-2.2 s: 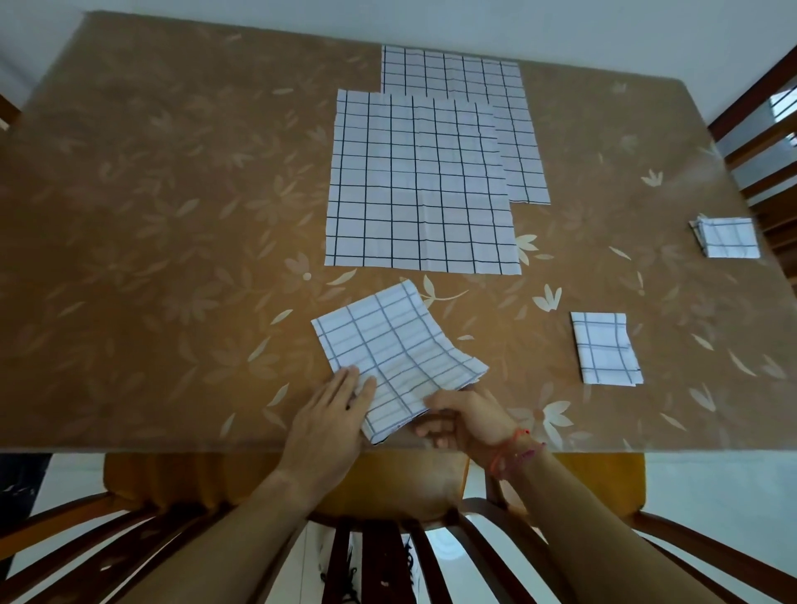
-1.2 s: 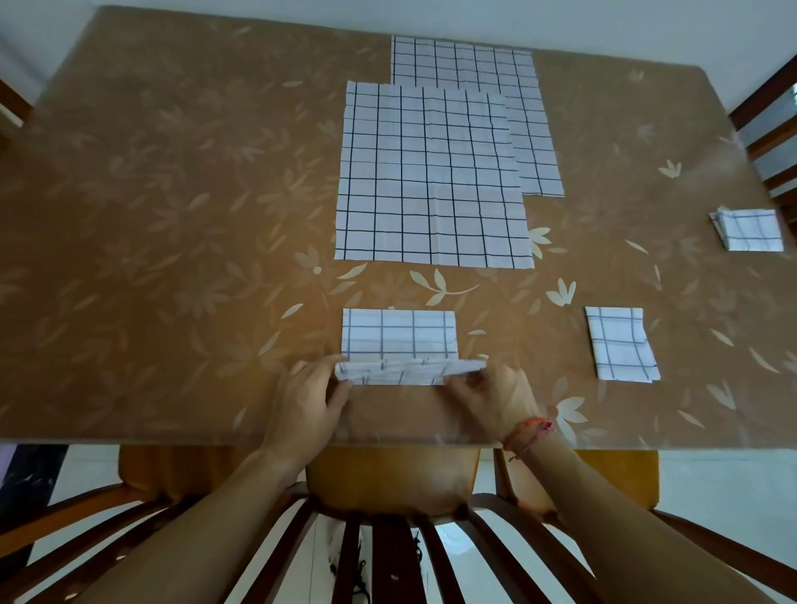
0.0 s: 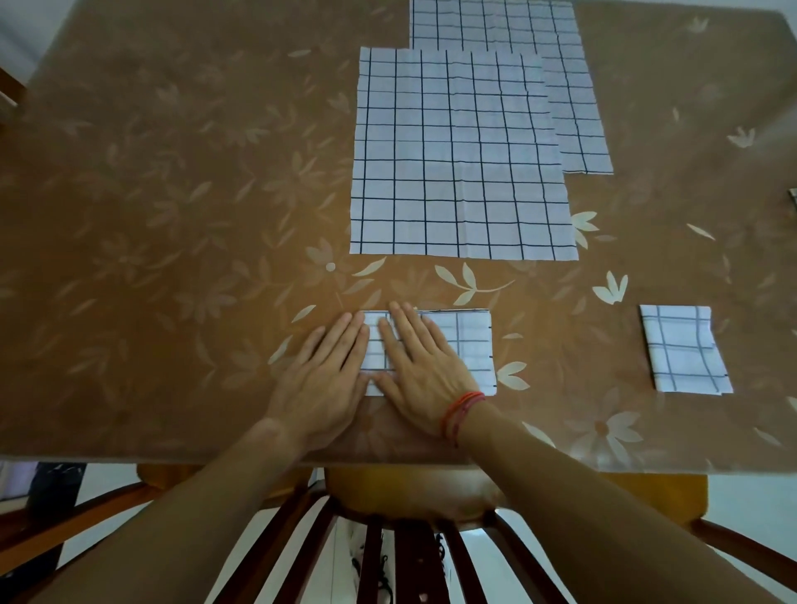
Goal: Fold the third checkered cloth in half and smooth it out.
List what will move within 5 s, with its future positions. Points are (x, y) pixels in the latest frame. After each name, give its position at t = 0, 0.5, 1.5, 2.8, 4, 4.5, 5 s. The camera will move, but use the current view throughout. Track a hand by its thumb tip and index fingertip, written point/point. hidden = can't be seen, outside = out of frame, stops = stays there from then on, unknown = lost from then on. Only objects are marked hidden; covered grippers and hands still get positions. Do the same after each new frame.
white checkered cloth: (426, 352) (418, 353) (424, 353) (435, 377) (431, 363) (420, 363) (431, 358)
left hand: (363, 368)/(357, 328) (364, 366)/(358, 326) (366, 368)/(362, 322) (397, 411)/(403, 386) (388, 376)/(386, 356) (387, 379)/(400, 338) (386, 373)/(394, 333)
right hand: (375, 367)/(387, 319) (450, 370)/(466, 314) (437, 354)/(442, 305) (459, 401)/(467, 397) (466, 377)/(471, 339) (435, 363)/(433, 320) (402, 366)/(407, 328)

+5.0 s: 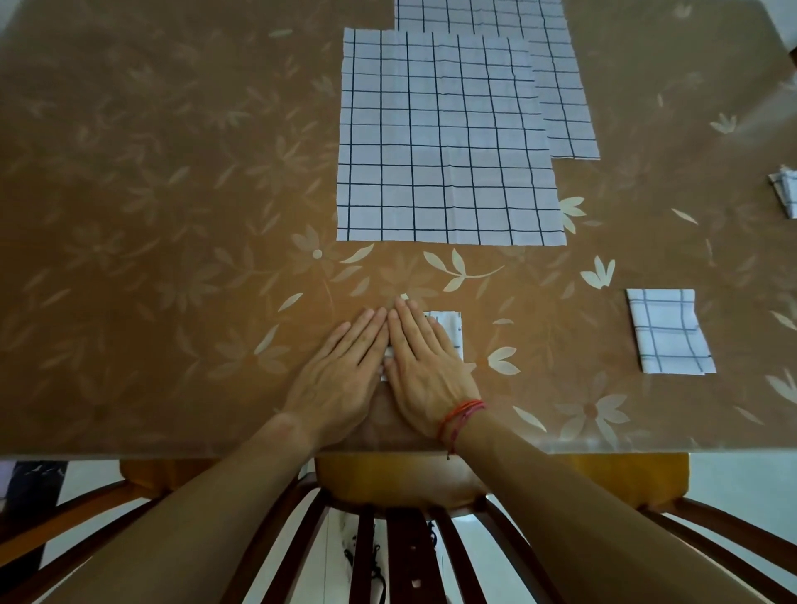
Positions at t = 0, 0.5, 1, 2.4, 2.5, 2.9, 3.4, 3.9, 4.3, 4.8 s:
white checkered cloth: (421, 345) (417, 347) (431, 340) (409, 356) (405, 356) (364, 331) (328, 335) (321, 324) (324, 328) (322, 334)
left hand: (375, 360)/(383, 320) (373, 364)/(380, 321) (377, 362)/(383, 320) (374, 332)/(393, 304) (375, 326)/(389, 296) (318, 316)/(314, 309) (289, 328)/(286, 317) (288, 318)/(285, 309) (294, 322)/(290, 313) (287, 324)/(287, 316)
right hand: (391, 353)/(396, 315) (436, 358)/(450, 312) (390, 353)/(392, 308) (450, 347)/(443, 343) (471, 350)/(465, 357) (398, 334)/(399, 333) (365, 329)/(362, 338) (351, 321)/(352, 324) (356, 320)/(354, 322) (355, 321)/(364, 314)

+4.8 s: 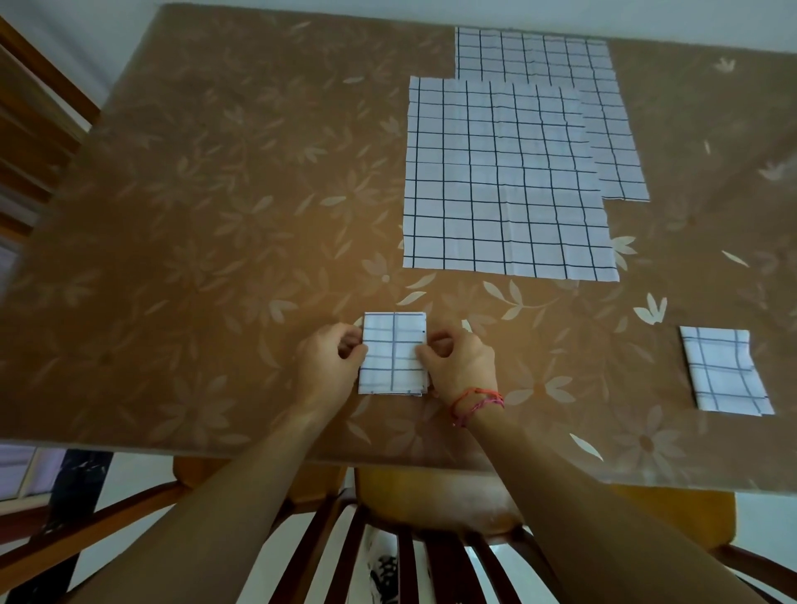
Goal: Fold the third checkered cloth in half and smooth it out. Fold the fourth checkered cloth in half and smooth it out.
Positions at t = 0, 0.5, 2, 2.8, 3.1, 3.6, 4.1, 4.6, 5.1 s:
left hand: (361, 342)/(361, 335) (370, 376)/(375, 328) (349, 341)/(359, 334) (353, 339)/(363, 334) (352, 337)/(363, 334) (412, 317)/(412, 294) (484, 288)/(472, 245) (486, 268)/(479, 231) (447, 276)/(444, 243)
right hand: (423, 343)/(430, 336) (372, 364)/(372, 317) (445, 326)/(426, 343) (435, 321)/(414, 346) (438, 321)/(413, 347) (513, 307)/(514, 290) (604, 308)/(616, 257) (582, 286)/(590, 249) (572, 275)/(576, 245)

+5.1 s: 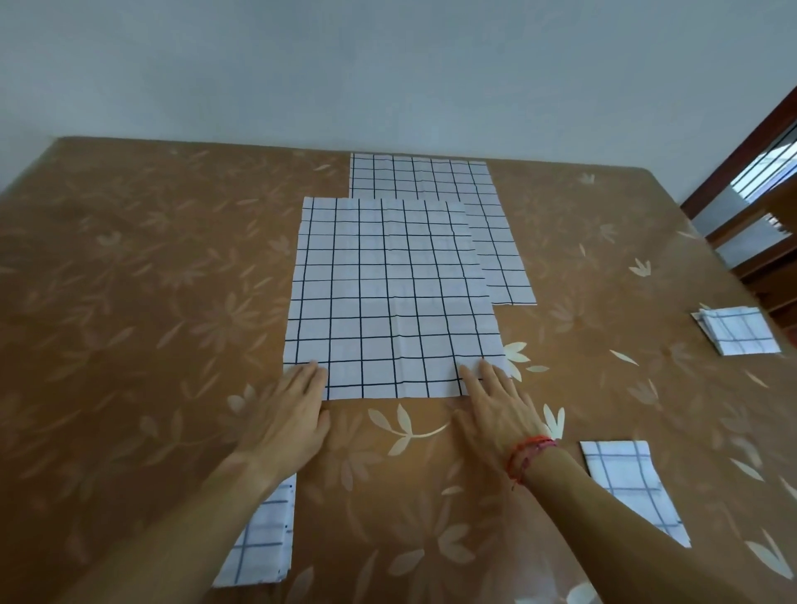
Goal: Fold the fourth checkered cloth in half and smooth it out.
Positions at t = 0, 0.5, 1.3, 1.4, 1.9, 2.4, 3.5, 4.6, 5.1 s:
white checkered cloth: (391, 294) (393, 310) (385, 314) (386, 322) (398, 377) (410, 362) (403, 352) (404, 352) (397, 355)
left hand: (324, 408)/(323, 369) (323, 404)/(327, 410) (280, 380)/(286, 385) (285, 395)/(288, 393) (244, 411)/(251, 415) (342, 424)/(349, 390) (393, 467)/(388, 431) (344, 431)/(325, 397) (401, 449)/(394, 435)
right hand: (456, 398)/(462, 360) (465, 408)/(469, 385) (497, 400)/(501, 396) (501, 405)/(508, 402) (557, 403)/(590, 426) (521, 322)/(534, 333) (414, 445)/(409, 412) (478, 419)/(499, 393) (505, 358)/(512, 368)

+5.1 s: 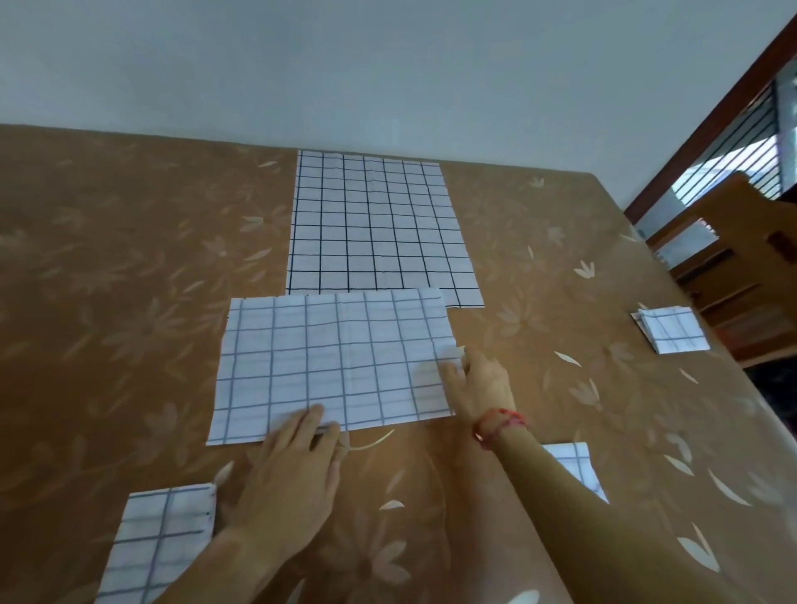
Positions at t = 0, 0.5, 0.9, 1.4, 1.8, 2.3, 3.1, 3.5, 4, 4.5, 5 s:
white checkered cloth: (339, 362) (341, 360) (341, 360) (356, 353) (385, 367) (379, 397) (370, 429) (371, 416) (363, 390) (362, 389) (364, 395)
left hand: (335, 464)/(331, 449) (328, 467)/(333, 439) (328, 472)/(332, 436) (333, 472)/(326, 418) (364, 464)/(347, 405) (287, 454)/(330, 400) (252, 474)/(289, 453) (269, 427)/(262, 451) (286, 377)/(270, 410) (287, 419)/(284, 383) (284, 420)/(287, 398)
right hand: (447, 363)/(455, 373) (441, 333)/(447, 349) (437, 341)/(446, 350) (456, 348)/(461, 360) (444, 403)/(447, 420) (450, 552)/(485, 547) (452, 441)/(450, 447) (516, 465)/(524, 492) (441, 403)/(450, 405) (418, 400)/(433, 366) (428, 408)/(442, 365)

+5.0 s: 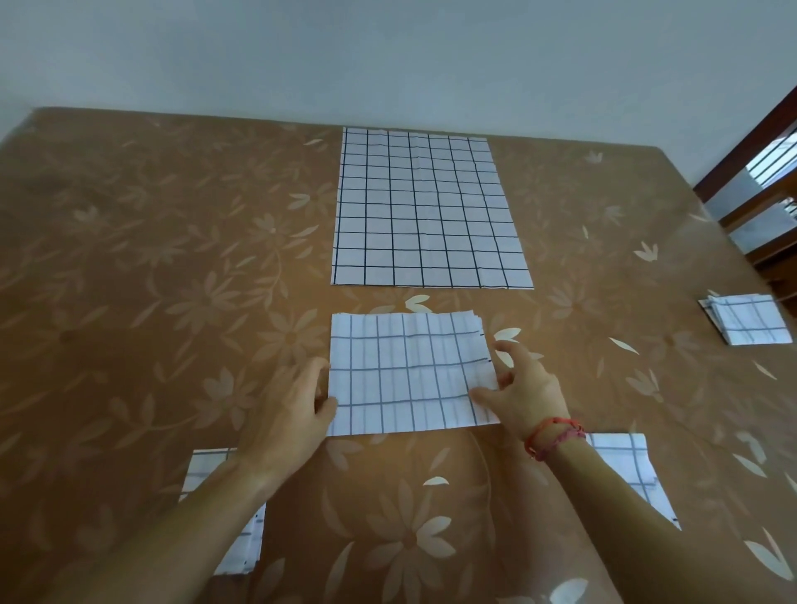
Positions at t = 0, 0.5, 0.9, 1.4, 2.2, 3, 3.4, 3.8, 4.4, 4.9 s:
white checkered cloth: (411, 372) (411, 370) (414, 373) (413, 375) (412, 373) (435, 367) (428, 376) (420, 387) (416, 415) (414, 377)
left hand: (333, 392)/(336, 370) (364, 473)/(364, 428) (368, 478)/(365, 426) (369, 480)/(364, 428) (373, 480)/(367, 428) (383, 466)/(363, 382) (392, 462)/(387, 388) (356, 461)/(383, 417) (340, 471)/(366, 432) (354, 398)/(356, 375)
right hand: (474, 389)/(490, 346) (391, 470)/(393, 416) (414, 474)/(437, 427) (463, 460)/(482, 405) (471, 348)/(479, 368) (496, 361)/(496, 368) (470, 413)/(470, 408) (434, 486)/(437, 443) (475, 454)/(464, 431) (468, 388)/(479, 392)

